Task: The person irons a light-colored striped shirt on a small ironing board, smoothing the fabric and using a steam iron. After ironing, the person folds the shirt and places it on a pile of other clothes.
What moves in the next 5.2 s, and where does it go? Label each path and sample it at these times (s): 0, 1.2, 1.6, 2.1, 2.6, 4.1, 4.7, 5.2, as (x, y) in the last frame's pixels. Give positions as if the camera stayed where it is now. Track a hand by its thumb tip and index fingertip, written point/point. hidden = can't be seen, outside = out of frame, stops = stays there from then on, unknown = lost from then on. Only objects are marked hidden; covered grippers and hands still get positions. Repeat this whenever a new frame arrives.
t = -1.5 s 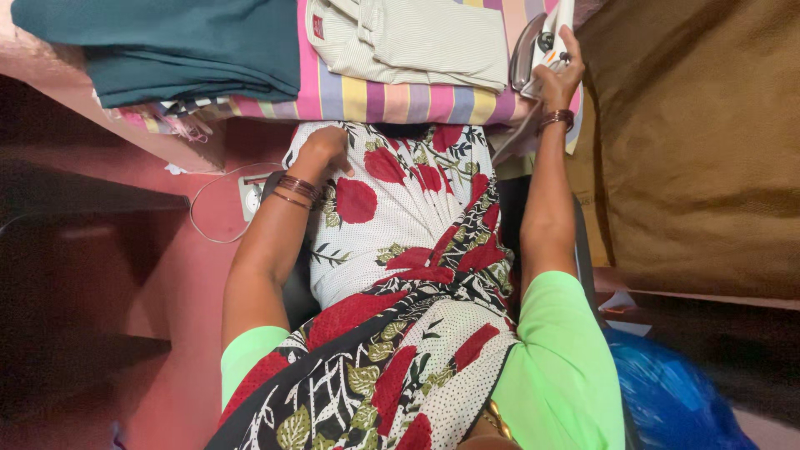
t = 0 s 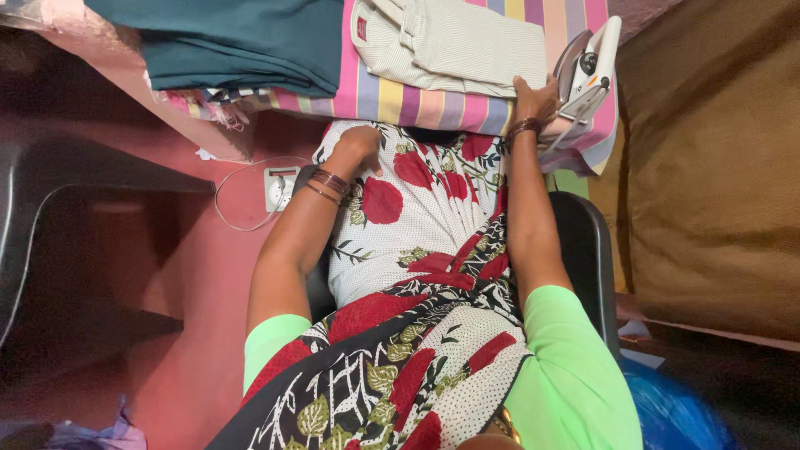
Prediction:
cream striped shirt: (450, 45) (412, 27) (405, 31) (410, 31) (408, 35) (420, 76) (510, 4) (250, 25)
left hand: (374, 175)/(367, 156) (381, 169)/(371, 152) (380, 168)/(375, 148) (383, 150)/(380, 133) (396, 112)/(386, 45) (416, 121)/(415, 85) (396, 91)/(376, 88) (400, 102)/(392, 99)
right hand: (515, 79)/(546, 78) (368, 61)/(374, 26) (407, 48)/(429, 18) (433, 51)/(450, 51) (435, 61)/(445, 48) (430, 93)/(422, 87) (516, 25)/(521, 15) (293, 42)/(260, 8)

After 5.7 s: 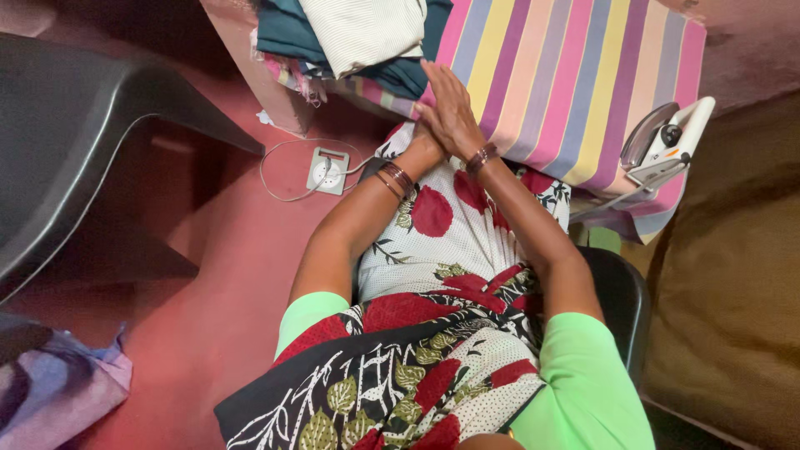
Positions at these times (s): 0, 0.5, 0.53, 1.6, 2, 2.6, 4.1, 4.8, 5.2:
gray trousers: hidden hidden hidden hidden hidden outside outside (488, 2) outside
left hand: (449, 143)/(448, 129) (437, 153)/(439, 122) (437, 153)/(439, 122) (434, 168)/(432, 146) (437, 183)/(433, 166) (438, 185)/(440, 168) (442, 191)/(453, 174) (444, 199)/(451, 175) (445, 202)/(449, 178)
right hand: (417, 111)/(425, 66) (496, 237)/(494, 211) (498, 241)/(496, 216) (498, 246)/(493, 227) (503, 253)/(494, 232) (504, 230)/(498, 215) outside (578, 90)/(577, 67) (491, 69)/(509, 32)

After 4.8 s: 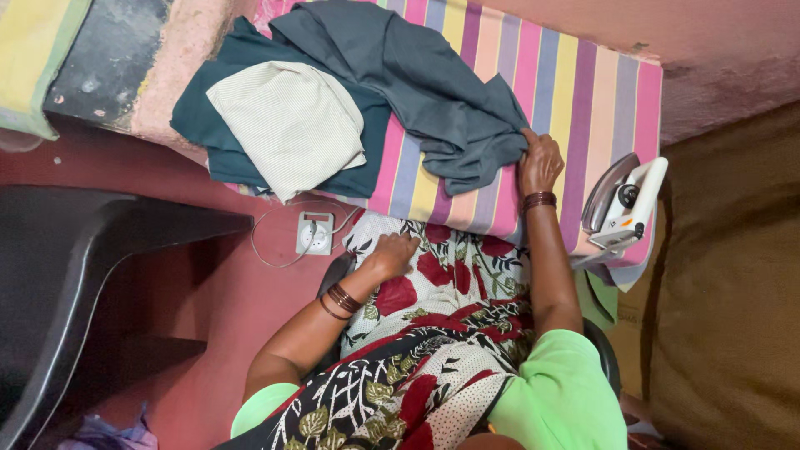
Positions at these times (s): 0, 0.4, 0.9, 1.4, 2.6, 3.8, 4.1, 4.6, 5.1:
gray trousers: (419, 87) (419, 92) (419, 90) (439, 151) (465, 255) outside outside (480, 446) outside
left hand: (409, 272)/(415, 245) (411, 274)/(413, 248) (413, 272)/(415, 248) (433, 230)/(425, 206) (410, 226)/(399, 213) (370, 441)/(329, 408) (373, 414)/(356, 365) (409, 440)/(442, 428) (450, 449)/(477, 437)
right hand: (531, 151)/(525, 130) (431, 152)/(444, 114) (415, 112)/(416, 110) (488, 199)/(486, 191) (469, 344)/(463, 319) (588, 406)/(584, 384) (596, 447)/(596, 405) (487, 430)/(480, 326) (535, 398)/(532, 311)

